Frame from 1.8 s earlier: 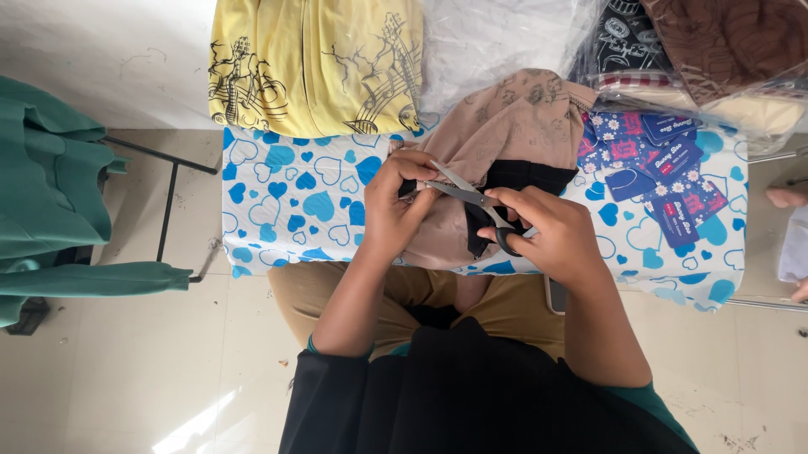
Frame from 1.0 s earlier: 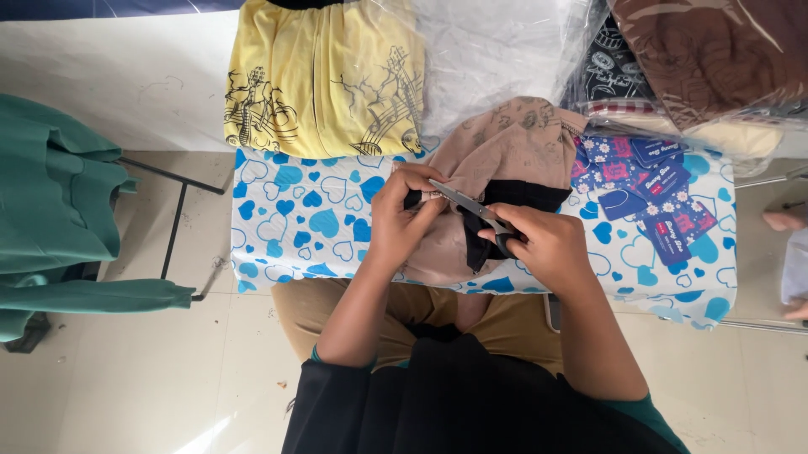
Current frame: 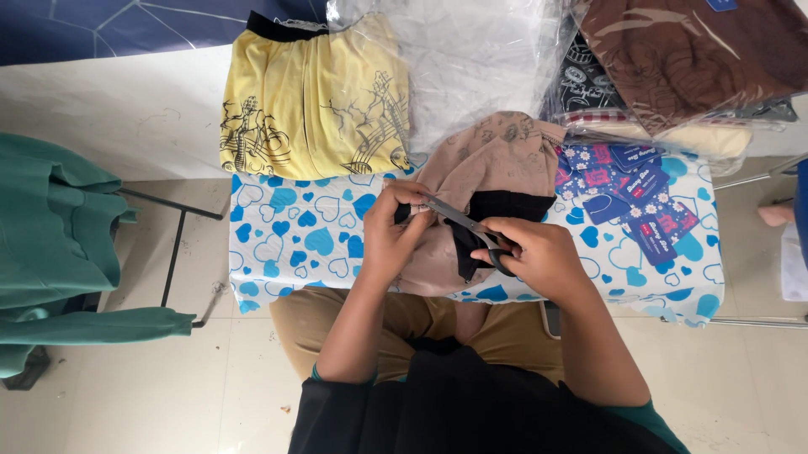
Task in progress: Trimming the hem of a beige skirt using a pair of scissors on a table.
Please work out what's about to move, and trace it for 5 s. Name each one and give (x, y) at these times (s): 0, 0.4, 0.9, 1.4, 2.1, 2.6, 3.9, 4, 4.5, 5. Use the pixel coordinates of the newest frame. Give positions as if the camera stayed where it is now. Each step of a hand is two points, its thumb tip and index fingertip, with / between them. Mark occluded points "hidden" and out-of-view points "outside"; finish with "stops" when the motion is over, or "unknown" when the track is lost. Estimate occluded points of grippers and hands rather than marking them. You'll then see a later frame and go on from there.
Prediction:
black-handled metal scissors: (477, 231) (506, 214) (521, 185) (521, 193) (536, 208) (485, 274) (650, 186) (625, 184) (540, 214) (498, 212)
beige skirt with black trim: (476, 198) (475, 200) (463, 204) (465, 206) (467, 203) (464, 202) (461, 187) (461, 186) (455, 192) (457, 193)
left hand: (431, 203)/(422, 201) (430, 201)/(420, 196) (400, 202)/(389, 193) (399, 202)/(389, 194) (392, 201)/(381, 194) (440, 276)/(414, 256) (401, 231)/(396, 231) (385, 223)/(383, 226) (389, 222)/(387, 224) (434, 256)/(428, 253)
right hand: (480, 254)/(482, 224) (496, 236)/(504, 213) (506, 209)/(518, 191) (506, 211)/(520, 192) (523, 207)/(542, 190) (471, 278)/(487, 259) (598, 191)/(621, 188) (609, 171)/(628, 172) (512, 229)/(532, 207) (485, 242)/(490, 211)

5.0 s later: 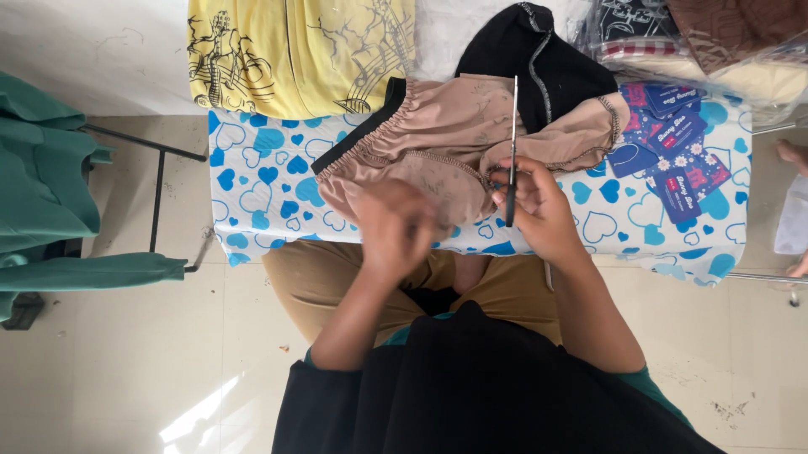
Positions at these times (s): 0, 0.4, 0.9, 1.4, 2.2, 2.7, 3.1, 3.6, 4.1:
black-handled metal scissors: (513, 161) (533, 139) (486, 185) (484, 183) (485, 190) (483, 187) (483, 188) (499, 180) (497, 182)
left hand: (441, 211)/(433, 208) (465, 185)/(459, 169) (412, 164)/(422, 152) (416, 167)/(424, 155) stops
right hand: (495, 196)/(503, 161) (504, 175)/(508, 149) (495, 221)/(494, 182) (491, 222)/(492, 182) (503, 225)/(497, 182) (504, 221)/(494, 181) (508, 218)/(493, 181) (514, 218)/(508, 174) (514, 222)/(508, 180)

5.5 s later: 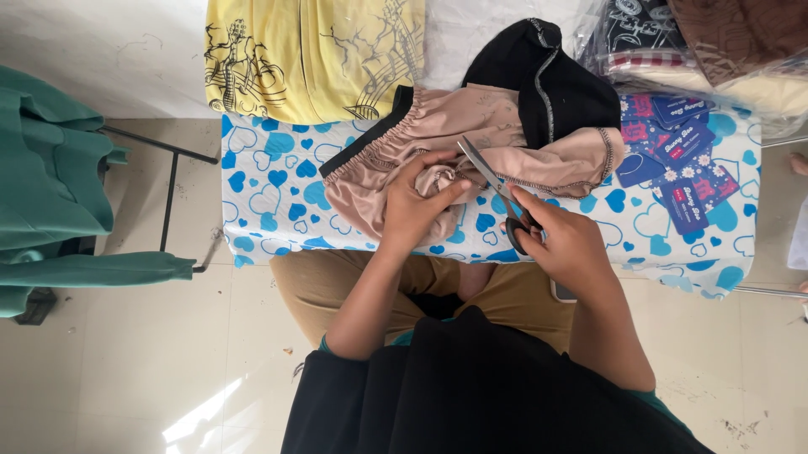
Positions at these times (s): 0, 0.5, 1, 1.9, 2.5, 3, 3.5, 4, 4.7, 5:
black-handled metal scissors: (501, 189) (497, 197) (491, 199) (491, 209) (491, 206) (509, 198) (489, 205) stops
left hand: (471, 183)/(454, 153) (455, 174)/(451, 162) (441, 169)/(430, 159) (439, 180)/(437, 175) (438, 180)/(438, 173) (437, 179)/(437, 171) stops
right hand: (520, 232)/(513, 188) (518, 237)/(510, 194) (515, 244)/(500, 198) (514, 245)/(500, 203) (514, 245)/(503, 204) (525, 239)/(519, 197) (513, 247)/(499, 206) stops

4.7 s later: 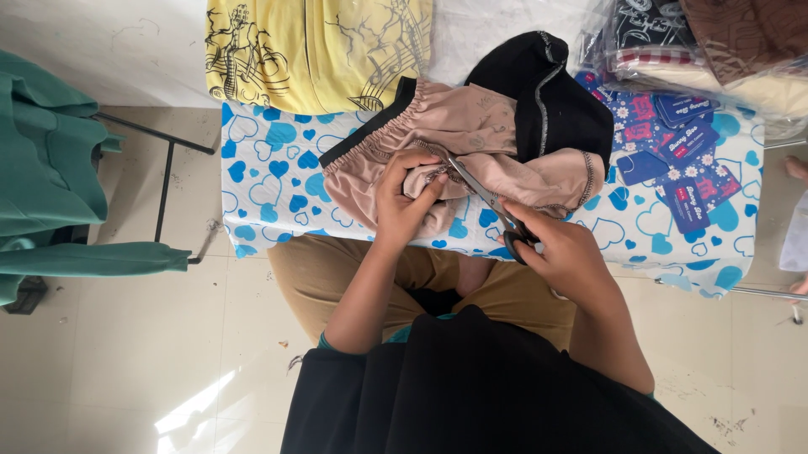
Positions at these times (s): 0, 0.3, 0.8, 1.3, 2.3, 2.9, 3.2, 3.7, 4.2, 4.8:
black-handled metal scissors: (495, 203) (495, 203) (495, 204) (495, 204) (540, 199) (530, 194) (531, 156) (541, 102) (497, 181) (478, 190)
left hand: (446, 174)/(435, 157) (446, 174)/(437, 159) (445, 172)/(436, 157) (445, 174)/(436, 157) (436, 170)/(430, 163) (429, 169)/(425, 164) (426, 169)/(417, 166) (412, 163)/(404, 168) stops
right hand: (519, 245)/(503, 201) (519, 245)/(503, 201) (521, 248)/(503, 202) (519, 247)/(502, 202) (495, 225)/(517, 202) (488, 213)/(513, 185) (494, 171)/(527, 142) (516, 131)/(555, 86) (504, 224)/(509, 175) (498, 221)/(495, 182)

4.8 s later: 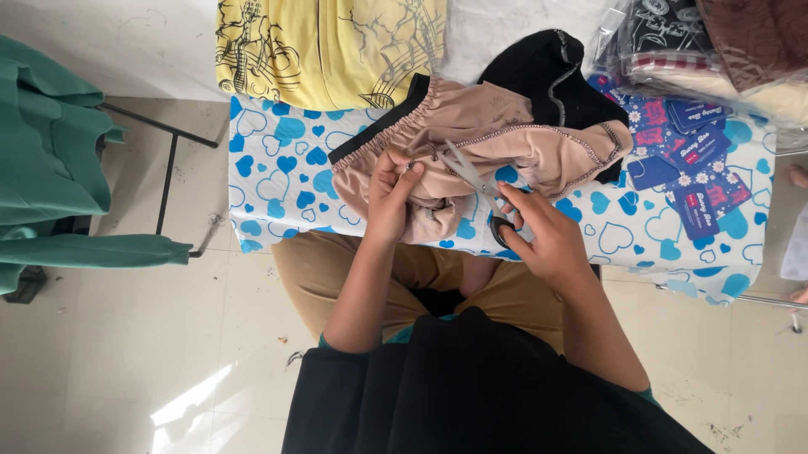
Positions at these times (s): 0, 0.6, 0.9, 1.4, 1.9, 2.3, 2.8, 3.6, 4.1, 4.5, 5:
black-handled metal scissors: (486, 193) (490, 194) (485, 218) (479, 213) (473, 215) (475, 211) (471, 204) (476, 202) (475, 202) (544, 192) (540, 168)
left hand: (417, 162)/(410, 164) (417, 164)/(411, 164) (419, 163)/(412, 163) (426, 167)/(416, 165) (426, 166)/(416, 164) (429, 166)/(419, 164) (432, 168)/(422, 165) (452, 169)/(438, 145) (447, 161)/(444, 150) (441, 172)/(405, 129) (438, 199)/(428, 187)
right hand: (505, 224)/(504, 186) (507, 236)/(501, 193) (502, 256)/(485, 223) (497, 253)/(479, 223) (488, 256)/(474, 226) (489, 253)/(474, 225) (482, 244)/(471, 212) (487, 243)/(476, 210) (486, 241)/(473, 213) (538, 230)/(536, 192) (537, 181)/(559, 157)

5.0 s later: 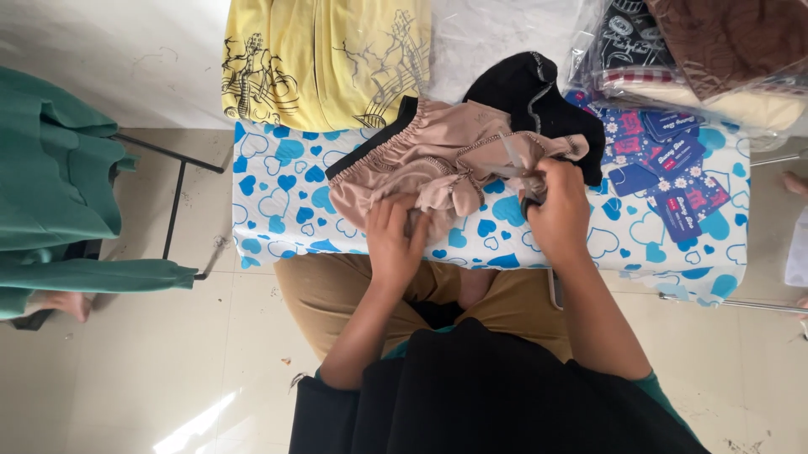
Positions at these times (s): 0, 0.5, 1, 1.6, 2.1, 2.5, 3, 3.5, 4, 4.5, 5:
black-handled metal scissors: (524, 180) (742, 133) (587, 173) (502, 221) (483, 219) (485, 217) (485, 216) (490, 213) (485, 225) (455, 252) (494, 231)
beige skirt with black trim: (460, 158) (502, 179) (484, 161) (485, 160) (484, 163) (484, 162) (486, 162) stops
left hand: (427, 212)/(417, 201) (352, 188)/(365, 201) (381, 201)/(383, 185) (461, 203)/(455, 197) (451, 202)/(448, 197) (449, 202)/(447, 193) (446, 205)/(449, 187) (445, 207)/(448, 189) (458, 209)/(458, 190) (458, 210)/(461, 201) (459, 208)/(462, 202)
right hand: (523, 193)/(541, 169) (710, 113)/(749, 109) (536, 195)/(567, 170) (508, 256)/(507, 216) (497, 255)/(495, 219) (501, 256)/(498, 215) (499, 253)/(496, 214) (505, 248)/(499, 207) (501, 259)/(493, 219) (472, 274)/(457, 240) (509, 264)/(501, 223)

